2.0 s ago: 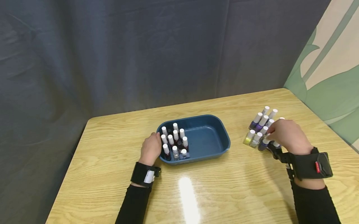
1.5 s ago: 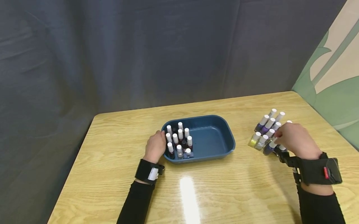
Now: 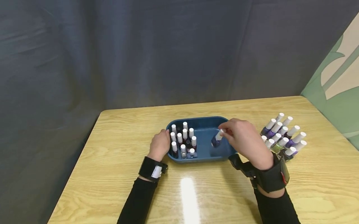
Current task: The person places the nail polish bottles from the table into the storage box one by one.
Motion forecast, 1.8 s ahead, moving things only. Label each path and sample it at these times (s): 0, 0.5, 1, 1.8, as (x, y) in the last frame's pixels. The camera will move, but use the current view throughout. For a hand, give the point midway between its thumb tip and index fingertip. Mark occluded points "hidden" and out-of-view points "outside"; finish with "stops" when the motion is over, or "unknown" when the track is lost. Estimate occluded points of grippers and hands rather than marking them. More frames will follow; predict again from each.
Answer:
dark blue nail polish bottle: (218, 139) (206, 144) (202, 150) (201, 150)
right hand: (224, 131) (210, 139) (205, 144) (204, 147)

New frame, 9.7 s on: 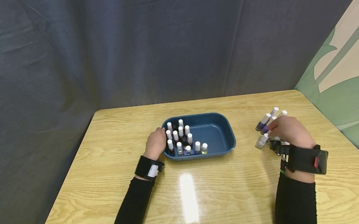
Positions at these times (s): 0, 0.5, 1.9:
silver nail polish bottle: (262, 141) (261, 141) (250, 124)
right hand: (271, 134) (266, 137) (259, 119)

